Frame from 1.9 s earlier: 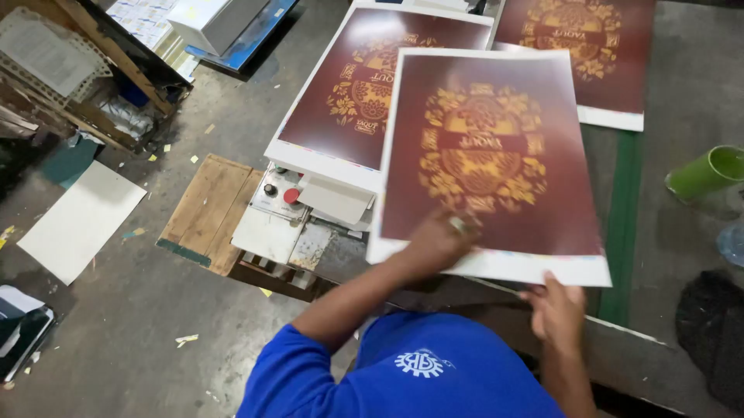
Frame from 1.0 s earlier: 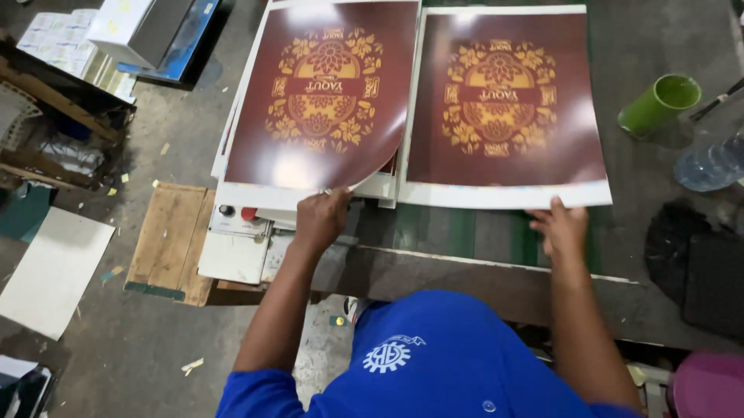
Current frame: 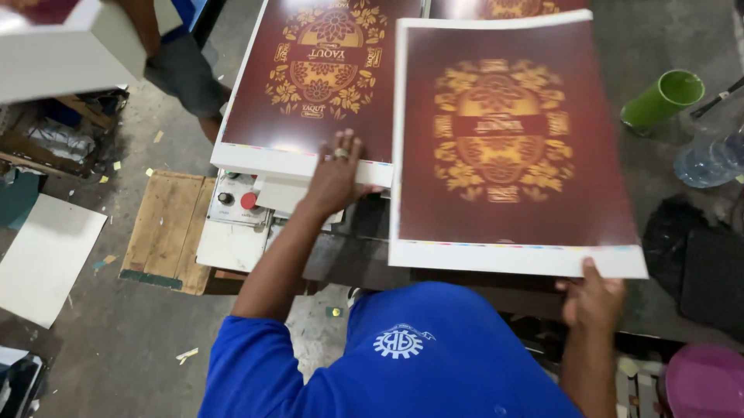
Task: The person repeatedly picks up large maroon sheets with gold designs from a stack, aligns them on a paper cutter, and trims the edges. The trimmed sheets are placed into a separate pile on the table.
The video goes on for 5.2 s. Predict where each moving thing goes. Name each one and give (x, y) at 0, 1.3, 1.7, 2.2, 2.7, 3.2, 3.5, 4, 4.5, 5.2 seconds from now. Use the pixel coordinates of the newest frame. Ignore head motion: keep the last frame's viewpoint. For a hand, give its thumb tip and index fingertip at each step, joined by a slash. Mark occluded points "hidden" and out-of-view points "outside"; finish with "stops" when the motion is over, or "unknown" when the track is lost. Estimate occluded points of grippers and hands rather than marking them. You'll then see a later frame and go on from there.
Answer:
maroon sheet with gold design: (502, 131) (479, 31) (479, 31) (479, 31) (479, 31) hidden hidden hidden hidden hidden
maroon sheet with gold design: (325, 58) (314, 141) (404, 156) (465, 168) (480, 137) (497, 96) (527, 7) (527, 7) (527, 7) hidden
maroon sheet with gold design: hidden (235, 119) (235, 119) (302, 83) (314, 75) (340, 85) (347, 89) (444, 117) (499, 154) (488, 97)
maroon sheet with gold design: hidden hidden hidden hidden hidden hidden (239, 95) (239, 95) (313, 61) (313, 68)
left hand: (377, 185)/(360, 143) (447, 256)/(437, 239) (357, 181)/(331, 147) (327, 181)/(318, 174) (323, 176)/(324, 172) (344, 185)/(342, 186) (377, 216)/(376, 200) (383, 191)/(383, 172) (323, 171)/(322, 159) (328, 169)/(332, 165)
right hand: (584, 258)/(595, 245) (476, 236)/(460, 238) (562, 251)/(574, 228) (589, 281)/(599, 269) (556, 249)/(559, 243) (558, 197)/(559, 193) (516, 214)/(504, 213) (529, 238)/(526, 228) (571, 275)/(568, 265) (549, 205)/(539, 202)

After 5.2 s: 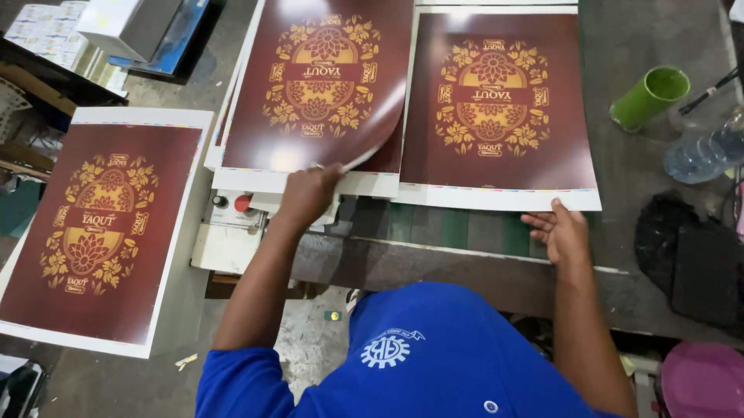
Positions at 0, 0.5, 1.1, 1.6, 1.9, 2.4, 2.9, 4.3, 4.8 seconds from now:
maroon sheet with gold design: (493, 99) (473, 49) (473, 49) (473, 49) hidden hidden hidden hidden hidden
maroon sheet with gold design: (322, 77) (356, 112) (491, 149) (499, 157) (505, 133) (516, 56) (516, 56) hidden hidden
maroon sheet with gold design: hidden (244, 119) (244, 119) (322, 95) (336, 99) (348, 111) (415, 139) (479, 95) (479, 95)
maroon sheet with gold design: hidden hidden hidden hidden hidden (268, 80) (268, 80) (311, 129) (288, 190)
left hand: (336, 175)/(340, 171) (439, 231)/(437, 211) (348, 194)/(341, 160) (331, 182)/(325, 184) (340, 204)/(341, 193) (371, 224)/(371, 210) (400, 218)/(396, 217) (364, 234)/(362, 221) (427, 261)/(416, 239)
right hand: (556, 205)/(546, 203) (469, 242)/(459, 225) (574, 266)/(576, 255) (572, 285)/(572, 276) (557, 263)/(556, 256) (525, 233)/(519, 226) (523, 243)/(520, 235) (546, 228)/(542, 221) (479, 238)/(479, 231)

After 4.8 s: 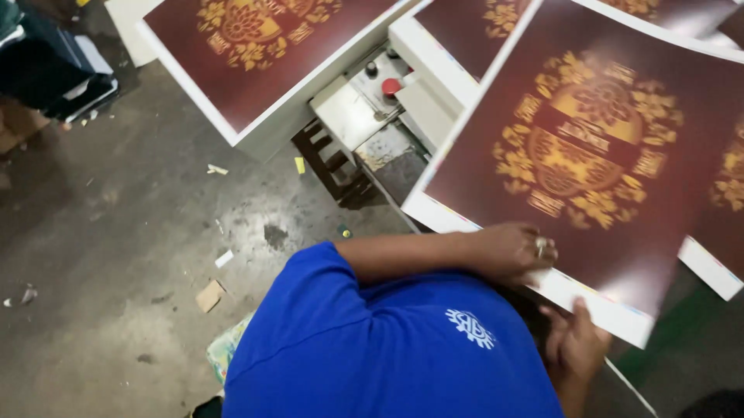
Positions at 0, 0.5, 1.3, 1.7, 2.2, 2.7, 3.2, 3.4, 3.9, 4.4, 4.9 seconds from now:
maroon sheet with gold design: (587, 139) (660, 179) outside outside outside outside hidden hidden hidden hidden hidden
maroon sheet with gold design: (477, 29) (477, 29) (608, 41) (668, 56) (662, 177) (628, 247) (686, 244) (701, 239) outside stops
maroon sheet with gold design: hidden hidden hidden (535, 12) (535, 12) (551, 62) (595, 54) (617, 44) (646, 44) (742, 147) outside
left hand: (535, 283)/(544, 258) (515, 175)/(524, 123) (516, 163)/(514, 155) (558, 186)/(570, 174) (537, 197)/(548, 188) (502, 153)/(504, 143) (501, 159)/(509, 152) (507, 153)/(515, 146) (518, 156)/(535, 144) (531, 252)/(550, 238) (499, 161)/(519, 140)

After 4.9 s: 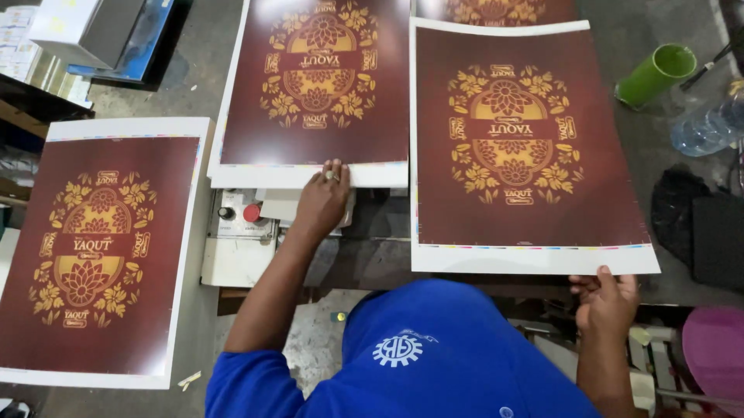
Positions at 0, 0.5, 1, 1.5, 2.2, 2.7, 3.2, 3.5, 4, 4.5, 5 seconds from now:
maroon sheet with gold design: (511, 134) (502, 143) (520, 65) (520, 65) (520, 65) hidden hidden hidden hidden hidden hidden
maroon sheet with gold design: (320, 67) (314, 79) (322, 73) (399, 125) (527, 152) (501, 127) (489, 77) (489, 77) (489, 77) hidden hidden
maroon sheet with gold design: hidden hidden hidden (252, 87) (316, 74) (314, 82) (338, 105) (358, 142) (505, 131) (510, 151) (497, 131)
maroon sheet with gold design: hidden hidden hidden hidden hidden hidden (236, 139) (236, 139) (236, 139) (309, 82) (306, 91)
left hand: (343, 188)/(339, 163) (339, 189)/(333, 187) (340, 191)/(340, 175) (440, 235)/(436, 211) (325, 161)/(323, 160) (344, 193)/(337, 185) (399, 219)/(402, 205) (443, 255)/(442, 233) (363, 210)/(352, 176) (331, 173)/(333, 171) (330, 185)/(330, 179)
right hand: (602, 266)/(605, 253) (580, 263)/(583, 251) (549, 232)/(551, 223) (491, 230)/(486, 220) (600, 272)/(603, 262) (557, 236)/(559, 228) (499, 239)/(496, 225) (474, 235)/(467, 225) (587, 253)/(589, 240) (586, 267)/(589, 258) (570, 233)/(569, 225)

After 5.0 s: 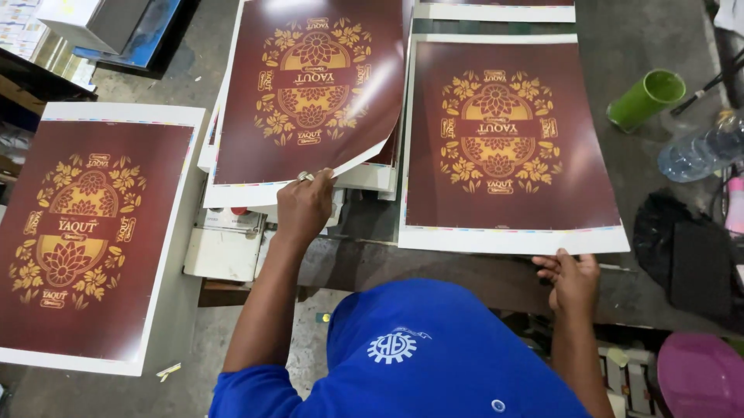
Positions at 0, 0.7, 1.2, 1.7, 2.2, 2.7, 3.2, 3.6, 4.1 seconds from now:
maroon sheet with gold design: (498, 134) (451, 42) (451, 42) (451, 42) hidden hidden hidden hidden hidden
maroon sheet with gold design: (314, 84) (337, 106) (412, 125) (482, 143) (486, 137) (492, 58) outside stops
maroon sheet with gold design: hidden (214, 99) (214, 99) (214, 99) (285, 48) (295, 24) (286, 44) (412, 123) (495, 152)
maroon sheet with gold design: hidden hidden hidden hidden hidden hidden (182, 66) (182, 66) (268, 45)
left hand: (330, 180)/(330, 173) (385, 226)/(384, 213) (380, 198)/(380, 184) (349, 184)/(328, 138) (342, 181)/(336, 158) (334, 164)/(327, 168) (401, 205)/(403, 182) (363, 188)/(362, 161) (325, 172)/(326, 160)
right hand: (561, 247)/(560, 239) (476, 234)/(470, 220) (520, 229)/(524, 218) (572, 263)/(579, 251) (561, 250)/(566, 242) (554, 161)/(546, 161) (458, 223)/(451, 208) (519, 234)/(526, 226) (578, 274)/(584, 265)

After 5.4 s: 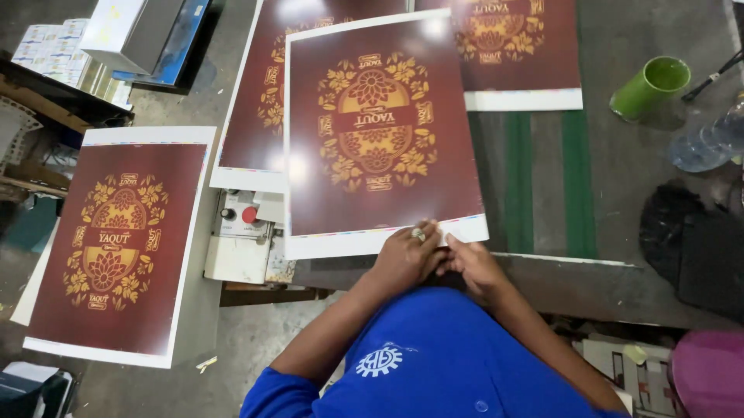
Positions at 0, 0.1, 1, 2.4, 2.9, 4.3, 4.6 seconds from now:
maroon sheet with gold design: (377, 123) (391, 124) (502, 145) (569, 47) hidden hidden hidden
maroon sheet with gold design: (262, 91) (262, 91) (309, 80) (486, 153) (495, 150) (571, 60) (571, 60)
maroon sheet with gold design: hidden hidden hidden (319, 82) (309, 85) (483, 140) (511, 163)
left hand: (435, 252)/(434, 234) (426, 250)/(428, 229) (330, 181)/(326, 181) (345, 202)/(337, 171) (330, 194)/(326, 194) (358, 210)/(347, 179) (330, 183)/(332, 174)
right hand: (452, 242)/(438, 240) (465, 237)/(455, 236) (573, 261)/(574, 250) (590, 274)/(598, 262) (588, 266)/(595, 256) (575, 265)/(575, 254) (599, 287)/(602, 277)

